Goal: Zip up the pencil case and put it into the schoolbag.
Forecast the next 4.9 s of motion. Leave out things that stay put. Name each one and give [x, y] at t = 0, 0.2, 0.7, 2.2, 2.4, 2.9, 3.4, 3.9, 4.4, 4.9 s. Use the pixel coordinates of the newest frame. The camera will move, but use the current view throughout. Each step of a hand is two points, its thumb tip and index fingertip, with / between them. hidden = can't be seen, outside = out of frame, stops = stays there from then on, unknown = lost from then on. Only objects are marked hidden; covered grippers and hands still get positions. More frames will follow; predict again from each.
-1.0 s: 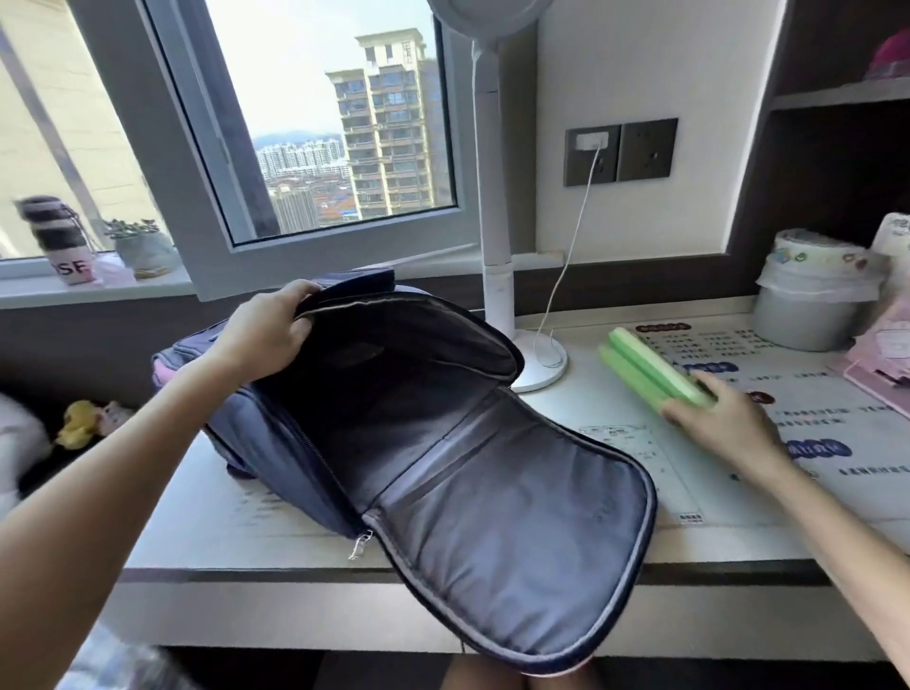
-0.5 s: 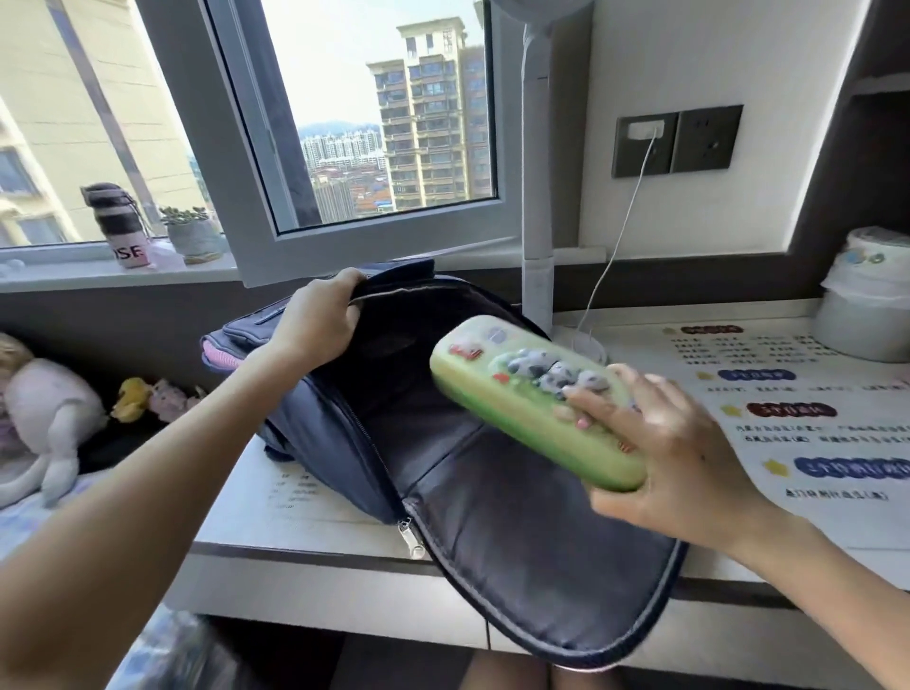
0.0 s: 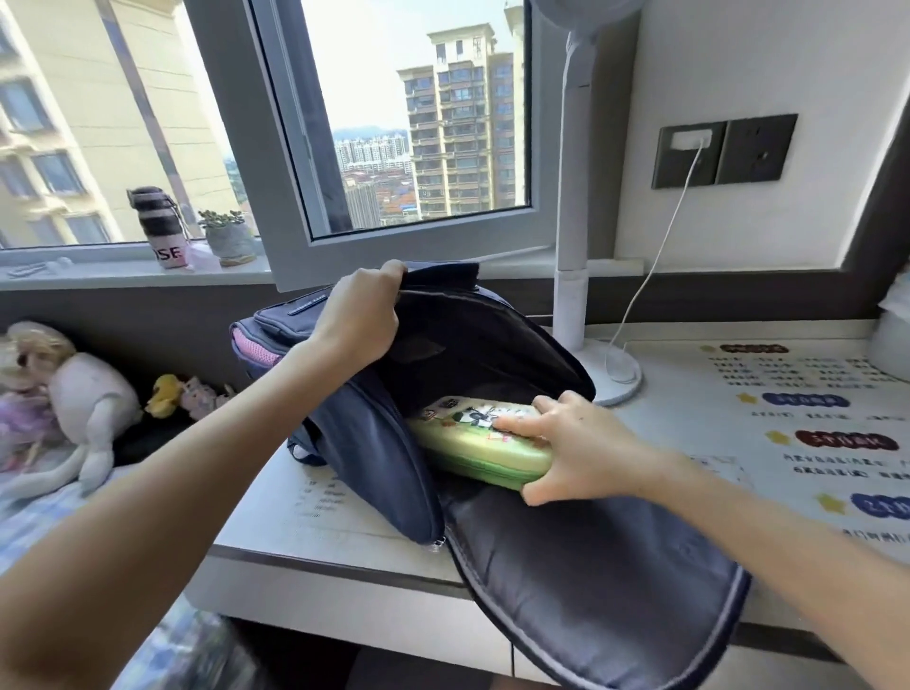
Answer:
green pencil case: [476, 441] [438, 423] [433, 437] hidden hidden hidden hidden hidden hidden hidden
navy and pink schoolbag: [412, 391] [416, 385] [399, 412] [389, 410] [390, 417] [389, 413] [380, 414] [383, 405] [399, 400] [415, 403]
left hand: [374, 291]/[393, 273] [380, 303]/[404, 280] [327, 398]/[310, 436] [420, 543]/[422, 558] [386, 523]/[378, 538] [386, 432]/[361, 441] [407, 421]/[365, 459] [378, 458]/[366, 474] [376, 428]/[323, 452] [487, 299]/[484, 299]
right hand: [518, 489]/[484, 414] [443, 473]/[430, 402] [620, 514]/[550, 514] [427, 531]/[423, 518] [415, 539]/[436, 531] [387, 473]/[421, 468] [328, 386]/[355, 378] [297, 342]/[320, 331] [515, 290]/[532, 314] [528, 309]/[539, 320]

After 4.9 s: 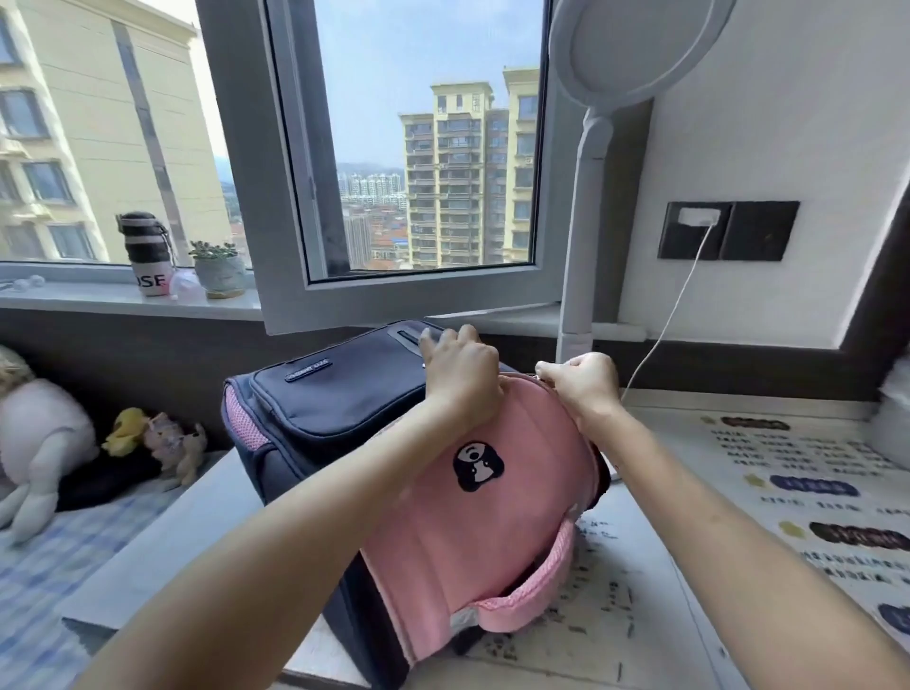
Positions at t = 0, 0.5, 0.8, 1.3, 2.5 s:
navy and pink schoolbag: [412, 477] [414, 481] [411, 483] [405, 460] [359, 452]
left hand: [496, 366]/[492, 364] [507, 362]/[501, 359] [494, 347]/[480, 349] [435, 282]/[423, 297] [263, 278]/[276, 316]
right hand: [538, 379]/[551, 392] [605, 487]/[616, 503] [612, 505]/[622, 545] [575, 489]/[574, 395] [354, 468]/[466, 332]

